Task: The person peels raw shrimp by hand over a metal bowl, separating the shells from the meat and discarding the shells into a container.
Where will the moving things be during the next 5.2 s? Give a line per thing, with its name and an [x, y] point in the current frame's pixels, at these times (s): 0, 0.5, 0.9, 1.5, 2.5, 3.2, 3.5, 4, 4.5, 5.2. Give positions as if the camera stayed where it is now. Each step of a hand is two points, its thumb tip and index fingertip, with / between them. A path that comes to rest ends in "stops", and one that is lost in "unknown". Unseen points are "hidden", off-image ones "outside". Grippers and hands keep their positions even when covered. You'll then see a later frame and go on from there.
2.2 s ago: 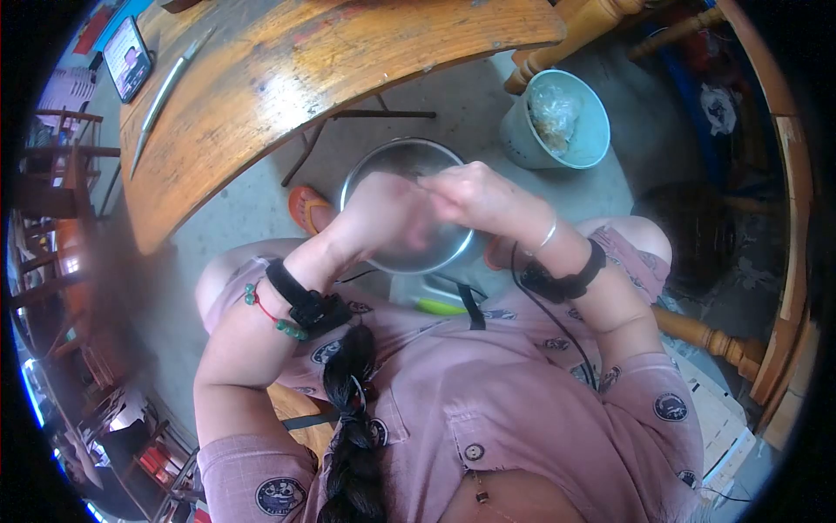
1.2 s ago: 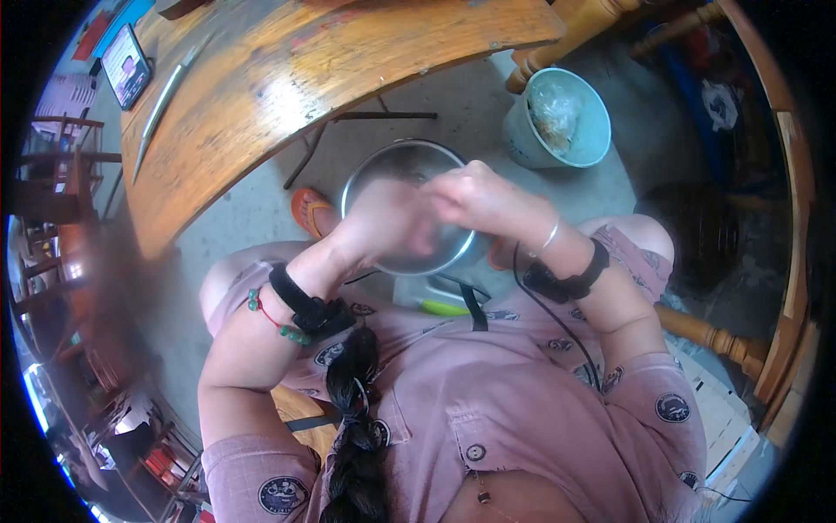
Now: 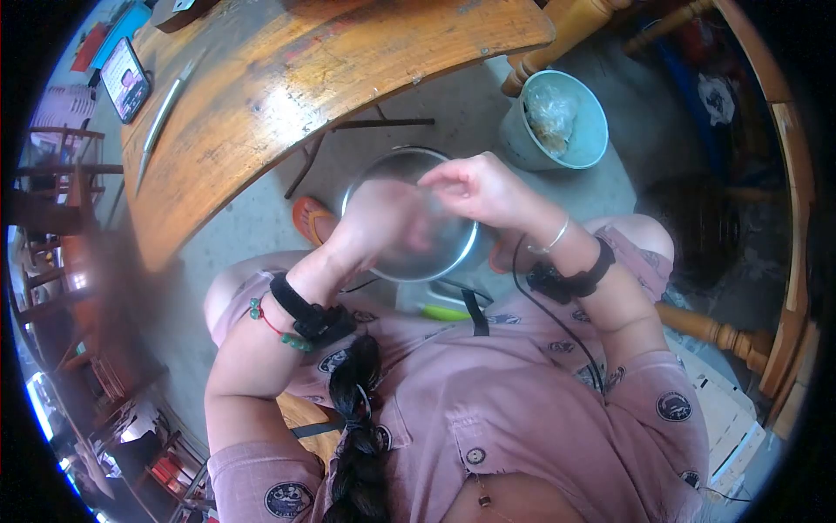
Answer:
raw grey shrimp: [427, 197] [431, 193] [433, 191] [432, 190] [426, 181] [422, 172] [417, 184] [419, 213] [422, 216] [412, 210]
translucent shrimp shell piece: hidden hidden hidden hidden hidden [443, 164] [536, 109] hidden hidden hidden
left hand: [424, 191]/[429, 211] [425, 192]/[430, 210] [417, 194]/[419, 182] [407, 190]/[410, 179] [419, 190]/[412, 203] [414, 186]/[407, 199] [416, 186]/[407, 200] [414, 189]/[417, 206] stops
right hand: [437, 192]/[426, 188] [436, 178]/[426, 182] [437, 176]/[426, 178] [431, 203]/[428, 206] [455, 187]/[431, 156] [450, 170]/[460, 190] [540, 79]/[532, 92] [609, 71]/[601, 82] [586, 90]/[585, 91] [569, 140]/[572, 115]

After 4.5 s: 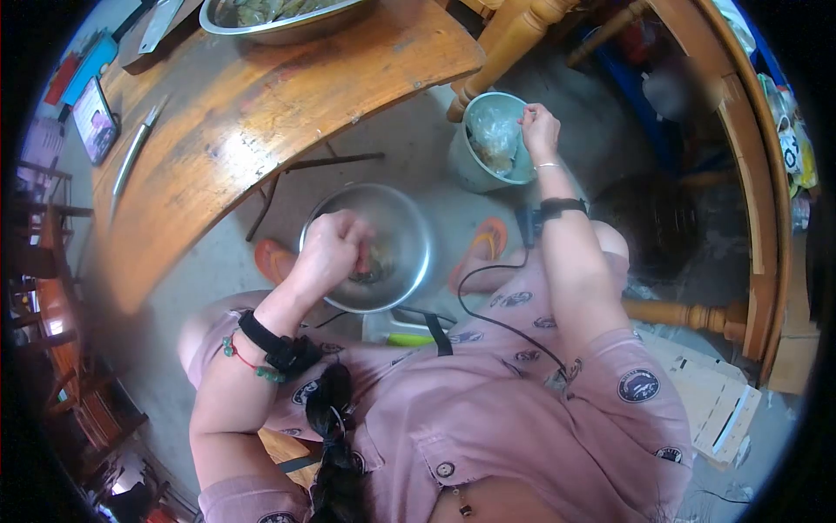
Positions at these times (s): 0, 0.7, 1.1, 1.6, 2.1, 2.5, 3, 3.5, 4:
raw grey shrimp: [372, 246] [363, 241] [365, 233] stops
right hand: [525, 107]/[524, 108] [513, 157]/[513, 133] [488, 128]/[488, 109] [385, 231]/[367, 215] [382, 243]/[385, 238] [381, 240]/[382, 235] [384, 233]/[375, 227] [378, 237]/[374, 227] [381, 226]/[375, 225]

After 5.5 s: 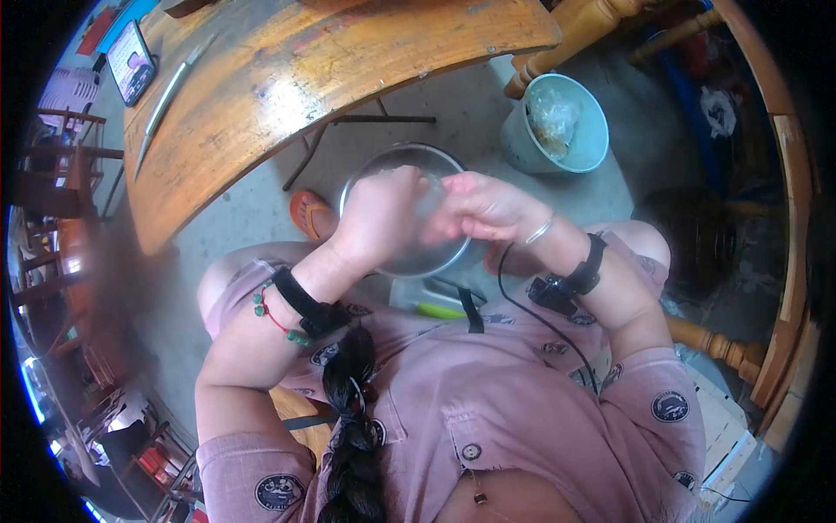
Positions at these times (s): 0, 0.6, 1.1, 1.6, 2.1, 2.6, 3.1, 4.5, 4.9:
raw grey shrimp: [430, 194] [429, 179] [428, 194] [430, 191] [427, 191] [413, 208] [420, 217] hidden hidden
raw grey shrimp: hidden hidden hidden hidden hidden hidden hidden outside [436, 188]
left hand: [407, 191]/[415, 183] [416, 182]/[408, 192] [419, 183]/[424, 202] [426, 192]/[425, 209] [424, 186]/[427, 208] [414, 205]/[406, 197] [417, 200]/[411, 193] [394, 185]/[395, 184] [430, 175]/[418, 180]
right hand: [436, 203]/[429, 203] [447, 204]/[445, 210] [574, 120]/[570, 113] [446, 181]/[432, 161] [438, 190]/[431, 184] [426, 220]/[423, 208] outside outside [439, 214]/[433, 185]

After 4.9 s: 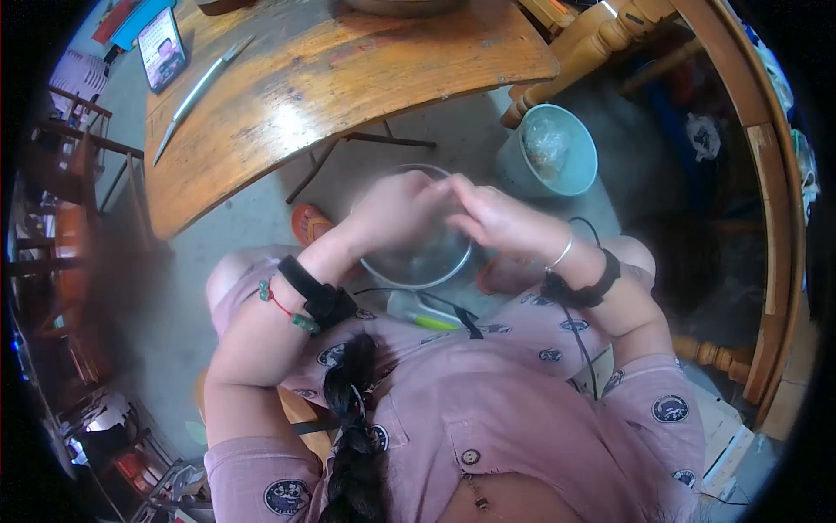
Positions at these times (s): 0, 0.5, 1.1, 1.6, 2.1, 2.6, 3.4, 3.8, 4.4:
left hand: [444, 186]/[430, 192] [433, 202]/[430, 205] [433, 202]/[431, 209] [431, 191]/[432, 184] [433, 191]/[432, 184] [428, 202]/[430, 213] [440, 210]/[440, 217] [441, 207]/[441, 213] [444, 210]/[446, 197]
right hand: [450, 222]/[446, 196] [451, 208]/[454, 191] [450, 211]/[452, 198] [450, 203]/[440, 173] [462, 194]/[453, 179] [445, 212]/[444, 198] [440, 224]/[452, 210] [447, 214]/[455, 215] [464, 217]/[486, 230]

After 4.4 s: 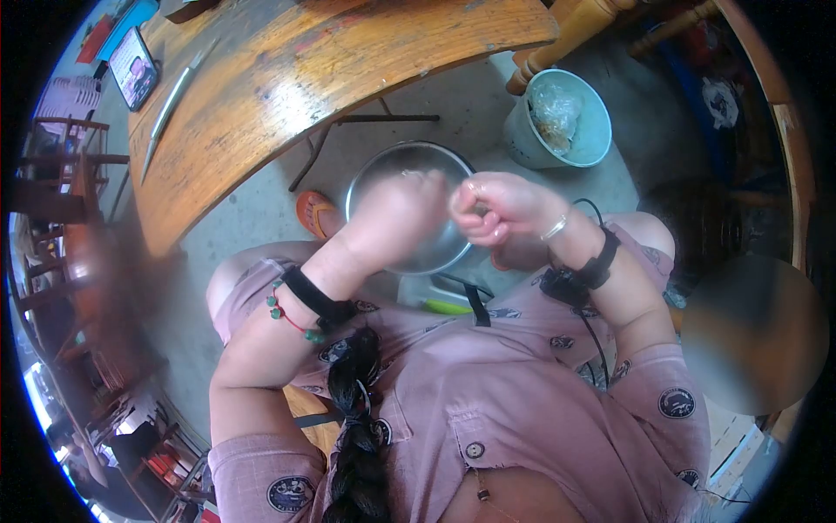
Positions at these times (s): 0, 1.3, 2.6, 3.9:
raw grey shrimp: [443, 195] [429, 190] [426, 184] [435, 176]
left hand: [437, 196]/[438, 182] [423, 190]/[432, 199] [425, 188]/[428, 190] [428, 175]/[434, 174]
right hand: [457, 204]/[483, 217] [437, 205]/[446, 195] [438, 195]/[432, 182] [445, 183]/[431, 175]

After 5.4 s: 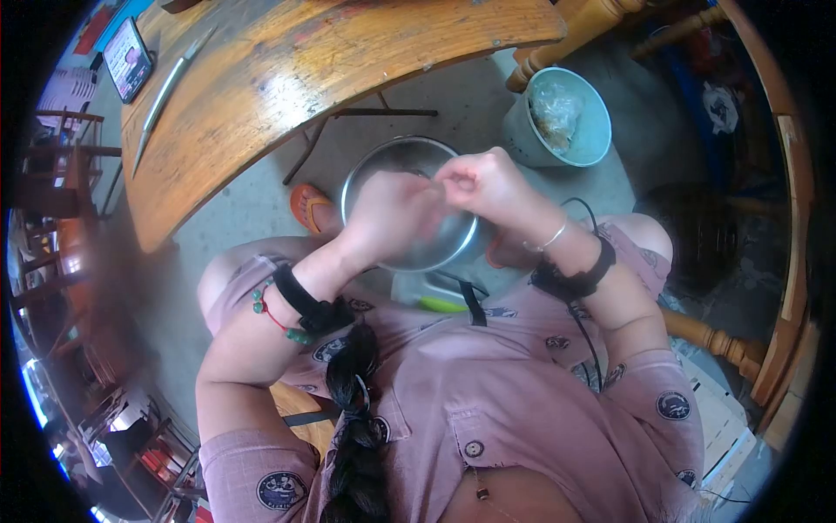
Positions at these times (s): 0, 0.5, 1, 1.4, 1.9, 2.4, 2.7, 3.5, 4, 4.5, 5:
raw grey shrimp: [436, 188] [432, 181] [437, 178] [440, 176] [434, 168] [440, 170] [435, 166] [448, 172] [448, 180] [443, 183] [424, 166]
left hand: [432, 193]/[437, 204] [424, 179]/[432, 187] [427, 176]/[437, 182] [430, 176]/[440, 179] [417, 165]/[423, 159] [426, 167]/[436, 163] [422, 161]/[433, 159] [436, 181]/[433, 158] [435, 188]/[439, 169] [418, 174]/[427, 159] [415, 174]/[413, 180]
right hand: [445, 184]/[442, 182] [444, 186]/[437, 167] [448, 178]/[442, 164] [450, 165]/[440, 163] [445, 176]/[435, 158] [452, 171]/[442, 159] [452, 168]/[444, 153] [457, 163]/[455, 160] [458, 165]/[453, 164] [445, 189]/[442, 191] [537, 92]/[546, 88]

